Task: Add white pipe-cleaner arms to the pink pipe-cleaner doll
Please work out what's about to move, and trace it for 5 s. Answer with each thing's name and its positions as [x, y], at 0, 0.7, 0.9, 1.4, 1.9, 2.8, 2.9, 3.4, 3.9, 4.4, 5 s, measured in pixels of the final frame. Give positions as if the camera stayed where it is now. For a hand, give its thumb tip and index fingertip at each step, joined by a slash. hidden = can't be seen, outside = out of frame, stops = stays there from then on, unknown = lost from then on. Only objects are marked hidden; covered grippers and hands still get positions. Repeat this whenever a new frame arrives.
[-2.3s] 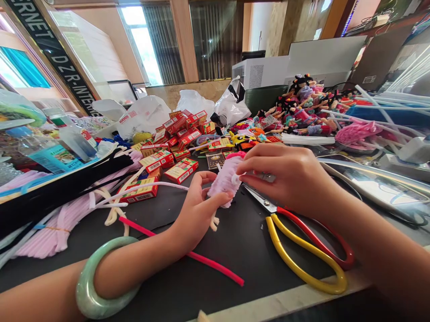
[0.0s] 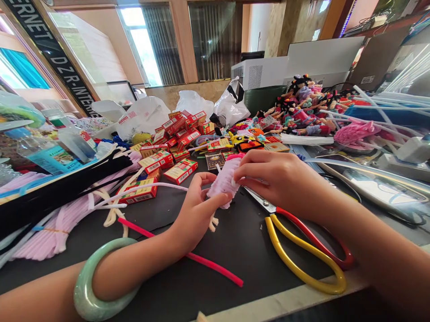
left hand: [229, 193]/[217, 180] [230, 193]/[217, 181] [231, 193]/[217, 181] [231, 193]/[216, 185] [233, 195]/[217, 187] [227, 193]/[211, 184] [227, 192]/[210, 183] [229, 191]/[211, 182] [230, 192]/[212, 182] [230, 191]/[211, 181] [211, 177]/[218, 176]
right hand: [242, 177]/[233, 184] [242, 180]/[233, 185] [241, 181]/[233, 185] [241, 181]/[235, 185] [241, 181]/[234, 184] [250, 164]/[249, 170] [251, 165]/[248, 171] [251, 162]/[242, 168] [250, 161]/[241, 169] [247, 165]/[248, 172] [254, 159]/[259, 171]

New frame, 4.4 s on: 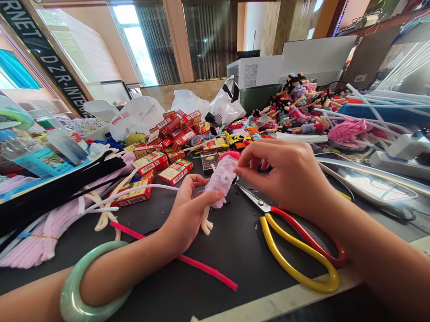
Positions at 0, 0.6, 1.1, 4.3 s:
left hand: [223, 192]/[205, 182] [205, 178]/[212, 176] [204, 179]/[214, 175] [209, 180]/[207, 180]
right hand: [240, 165]/[242, 172] [247, 159]/[252, 171] [245, 165]/[251, 172] [243, 194]/[238, 164]

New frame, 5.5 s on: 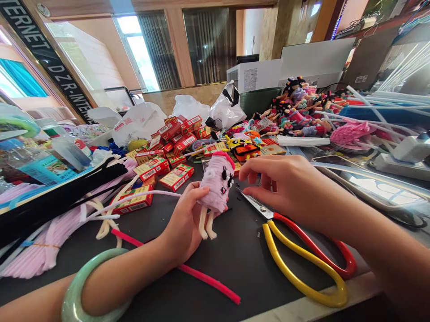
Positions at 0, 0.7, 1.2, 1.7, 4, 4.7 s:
pink pipe-cleaner doll: [216, 185] [216, 185] [217, 185] [218, 186] [206, 180] [209, 181]
scissors with red and yellow handles: [274, 223] [274, 223] [274, 223] [274, 223] hidden [282, 204]
left hand: [207, 187]/[211, 185] [208, 186]/[213, 186] [207, 185]/[216, 185] [207, 186]/[216, 185] [187, 182]/[208, 177] [192, 182]/[212, 177]
right hand: [249, 188]/[241, 185] [253, 189]/[251, 197] [253, 187]/[248, 195] [255, 191]/[259, 200] unknown

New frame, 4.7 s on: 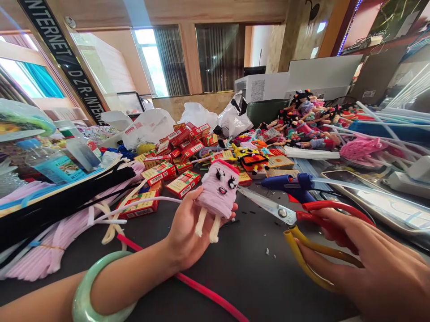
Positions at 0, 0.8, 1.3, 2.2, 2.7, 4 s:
pink pipe-cleaner doll: [219, 191] [222, 193] [221, 194] [222, 195] [225, 197] [228, 200]
left hand: [201, 191]/[223, 187] [204, 193]/[226, 193] [206, 192]/[228, 192] [207, 191]/[227, 190] [213, 192]/[229, 192] [216, 191]/[235, 194]
right hand: [312, 240]/[313, 218] [304, 242]/[303, 219] [306, 242]/[303, 220] [310, 237]/[311, 218] [303, 244]/[308, 215] [304, 239]/[308, 215]

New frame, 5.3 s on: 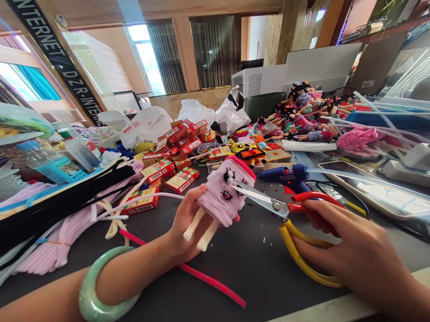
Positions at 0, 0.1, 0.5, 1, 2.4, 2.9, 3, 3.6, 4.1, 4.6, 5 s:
scissors with red and yellow handles: [288, 215] [289, 217] [290, 221] stops
right hand: [295, 225]/[297, 209] [296, 227]/[295, 212] [297, 232]/[289, 220] [300, 237]/[285, 221] [293, 239]/[293, 223] stops

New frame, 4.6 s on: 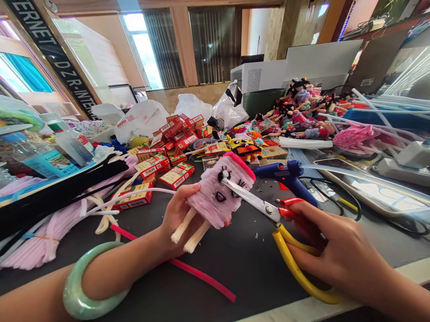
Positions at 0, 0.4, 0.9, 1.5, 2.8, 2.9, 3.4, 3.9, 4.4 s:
scissors with red and yellow handles: [280, 219] [281, 219] [280, 218] [280, 220] [282, 219] [281, 219] [289, 226] [286, 220] [286, 217]
right hand: [285, 235]/[283, 221] [287, 235]/[284, 222] [289, 229]/[288, 231] [290, 227]/[283, 222] [269, 243]/[281, 214] [268, 241]/[281, 215] [282, 243]/[294, 239] [278, 237]/[288, 212] [276, 238]/[289, 211]

